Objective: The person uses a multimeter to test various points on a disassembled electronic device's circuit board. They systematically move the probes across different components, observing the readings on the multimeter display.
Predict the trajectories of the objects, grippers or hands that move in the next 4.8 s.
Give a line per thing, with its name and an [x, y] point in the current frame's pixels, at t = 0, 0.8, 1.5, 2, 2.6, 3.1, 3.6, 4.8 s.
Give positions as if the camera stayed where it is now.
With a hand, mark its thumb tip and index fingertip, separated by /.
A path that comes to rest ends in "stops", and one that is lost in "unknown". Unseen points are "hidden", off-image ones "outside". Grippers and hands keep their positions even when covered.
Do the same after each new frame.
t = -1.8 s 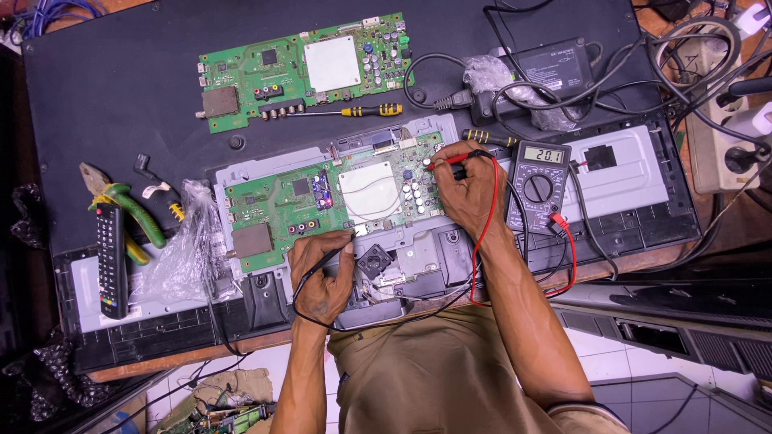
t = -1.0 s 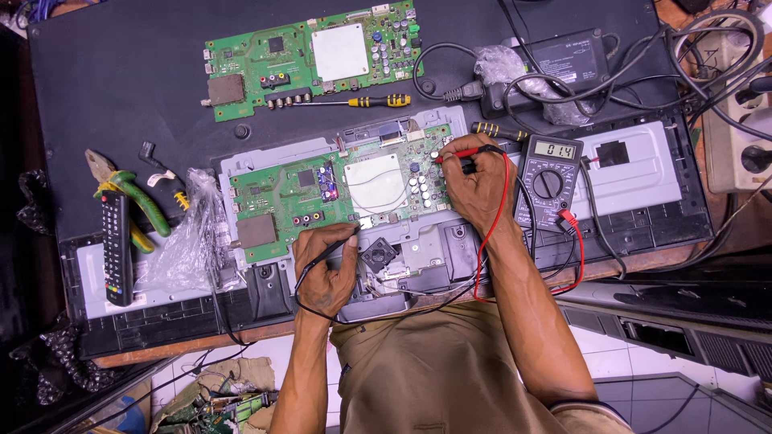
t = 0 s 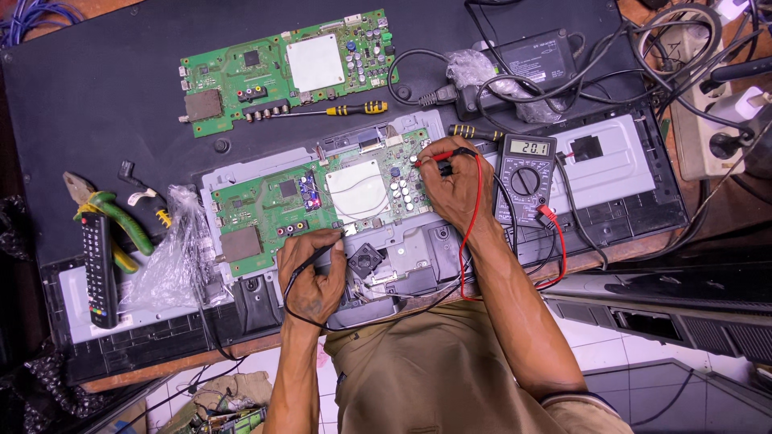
red multimeter probe: [442, 156] [440, 155] [441, 155] [441, 157] [443, 157] [441, 155] [442, 156] [503, 68]
black multimeter probe: [318, 254] [275, 240] [280, 227] [282, 226] [282, 226] [280, 227] [281, 228] [286, 225]
left hand: [337, 243]/[337, 243] [295, 223]/[294, 220] [293, 217]/[296, 213] stops
right hand: [425, 161]/[420, 163] [424, 162]/[420, 164] [424, 162]/[418, 165] [425, 163]/[421, 163] [424, 162]/[421, 164] [426, 161]/[421, 162] [425, 160]/[421, 162] [461, 86]/[499, 50]

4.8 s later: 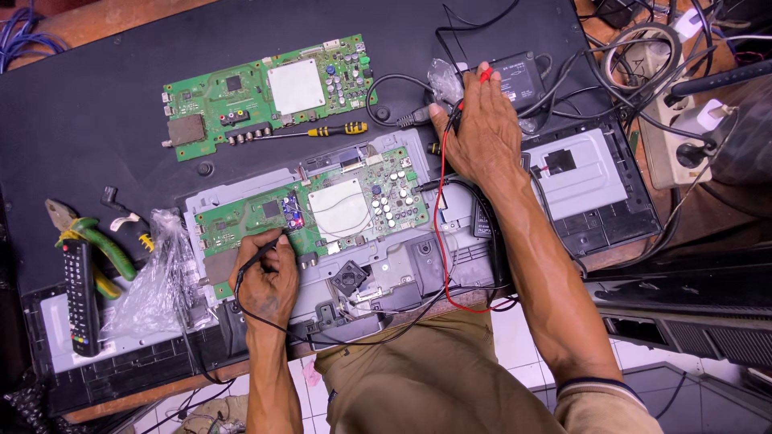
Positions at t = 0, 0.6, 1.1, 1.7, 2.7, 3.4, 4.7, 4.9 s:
red multimeter probe: [474, 89] [471, 84] [468, 83] [422, 181] [414, 181] stops
right hand: [434, 107]/[469, 72] [411, 126]/[468, 70] [413, 123]/[466, 71] [414, 179]/[406, 147] [397, 178]/[387, 180] stops

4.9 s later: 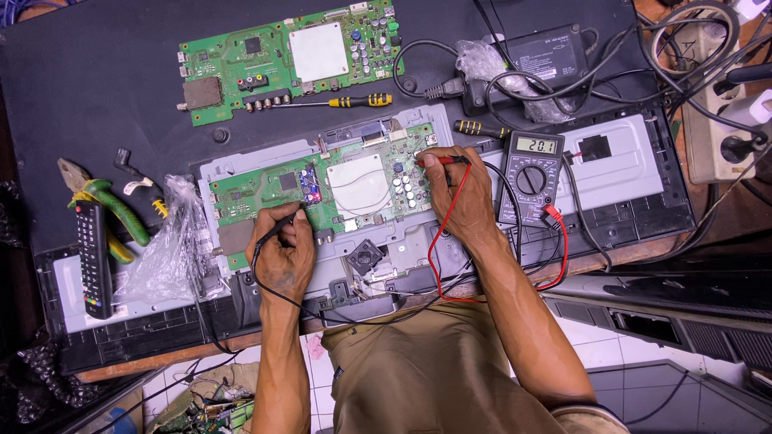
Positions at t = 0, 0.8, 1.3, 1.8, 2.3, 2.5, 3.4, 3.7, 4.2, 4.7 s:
red multimeter probe: [444, 160] [444, 160] [444, 160] [443, 159] [465, 160] [477, 172] [467, 169] [464, 171] [467, 168] [473, 168]
black multimeter probe: [282, 223] [283, 222] [280, 221] [281, 222] [289, 240] [297, 256] [299, 251] stops
left hand: [295, 214]/[295, 210] [295, 213]/[295, 209] [291, 211]/[292, 209] [295, 212]/[294, 210] [306, 227]/[306, 224] [316, 238]/[317, 237] [315, 234]/[317, 231] stops
right hand: [428, 155]/[415, 158] [426, 154]/[415, 159] [427, 154]/[416, 159] [426, 154]/[415, 159] [448, 155]/[437, 147] [461, 169]/[451, 158] [446, 172]/[447, 166] [449, 172]/[450, 168] [452, 172]/[447, 172] [455, 174]/[451, 169]

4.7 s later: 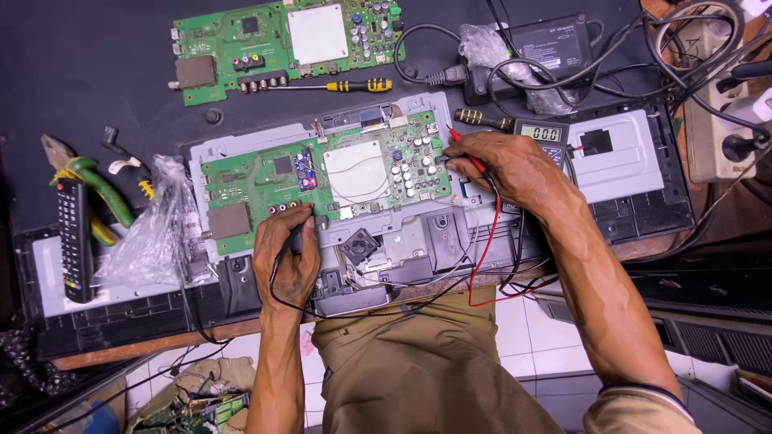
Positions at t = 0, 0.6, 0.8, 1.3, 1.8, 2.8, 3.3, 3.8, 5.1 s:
black multimeter probe: [293, 235] [294, 235] [294, 229] [292, 235] [292, 239] [317, 292] [334, 282] [331, 277] [341, 270]
black DC power plug with cable: [445, 158] [453, 157] [462, 151] [451, 152] [451, 148] [442, 160] [445, 160] [442, 160] [449, 159]
left hand: [308, 218]/[310, 214] [308, 218]/[310, 215] [309, 218]/[310, 215] [308, 219]/[310, 215] [309, 220]/[310, 215] [343, 256]/[352, 249] [362, 271]/[350, 253] [357, 266]/[344, 255] [355, 261]/[345, 254]

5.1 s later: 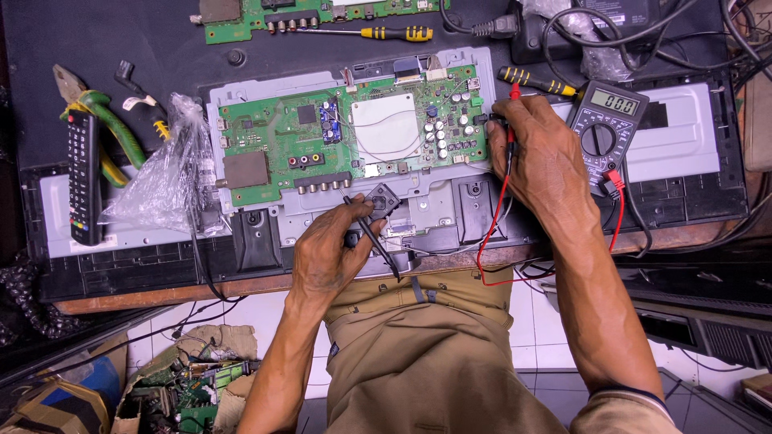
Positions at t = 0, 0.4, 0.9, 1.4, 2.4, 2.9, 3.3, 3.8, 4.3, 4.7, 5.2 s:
red multimeter probe: [511, 118] [506, 120] [505, 119] [498, 118] [492, 122] [379, 151] [366, 139] stops
black multimeter probe: [367, 229] [360, 230] [357, 228] [357, 225] [355, 227] [294, 179] [291, 168] [296, 162] stops
left hand: [381, 222]/[372, 212] [378, 222]/[365, 211] [374, 220]/[361, 209] [379, 228]/[360, 203] [370, 222]/[357, 203] [304, 176]/[305, 148] [306, 159]/[308, 138] [309, 154]/[311, 136] stops
right hand: [495, 125]/[493, 111] [496, 126]/[487, 112] [475, 120]/[487, 110] [479, 114]/[491, 106] [477, 114]/[490, 100] [363, 152]/[355, 130] [353, 144]/[344, 130] stops

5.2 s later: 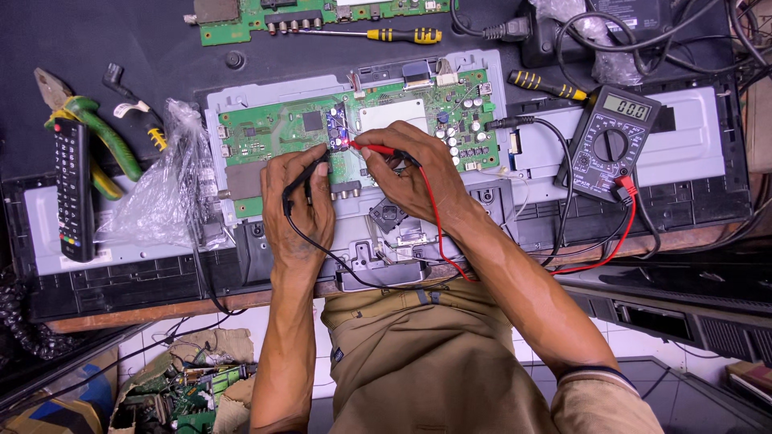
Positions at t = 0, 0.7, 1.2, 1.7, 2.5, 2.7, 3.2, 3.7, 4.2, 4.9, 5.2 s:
red multimeter probe: [378, 149] [379, 149] [377, 150] [378, 149] [380, 149] [381, 149] [378, 149] [379, 148] [378, 148] [422, 155] [420, 194]
black multimeter probe: [306, 172] [306, 173] [304, 174] [305, 174] [306, 173] [306, 174] [305, 175] [306, 174] [306, 172] [310, 201] [349, 227]
left hand: [319, 165]/[325, 146] [320, 165]/[325, 146] [319, 165]/[323, 146] [317, 165]/[321, 145] [321, 164]/[326, 145] [319, 166]/[325, 147] [319, 166]/[324, 145] [320, 165]/[324, 146] [319, 163]/[325, 147] [326, 185]/[333, 160] [364, 212]/[374, 197]
right hand: [367, 150]/[356, 143] [367, 150]/[356, 143] [365, 150]/[354, 143] [366, 149]/[355, 145] [369, 151]/[358, 145] [369, 150]/[357, 144] [366, 149]/[355, 145] [367, 149]/[356, 143] [367, 149]/[357, 144] [407, 166]/[385, 162] [406, 226]/[394, 203]

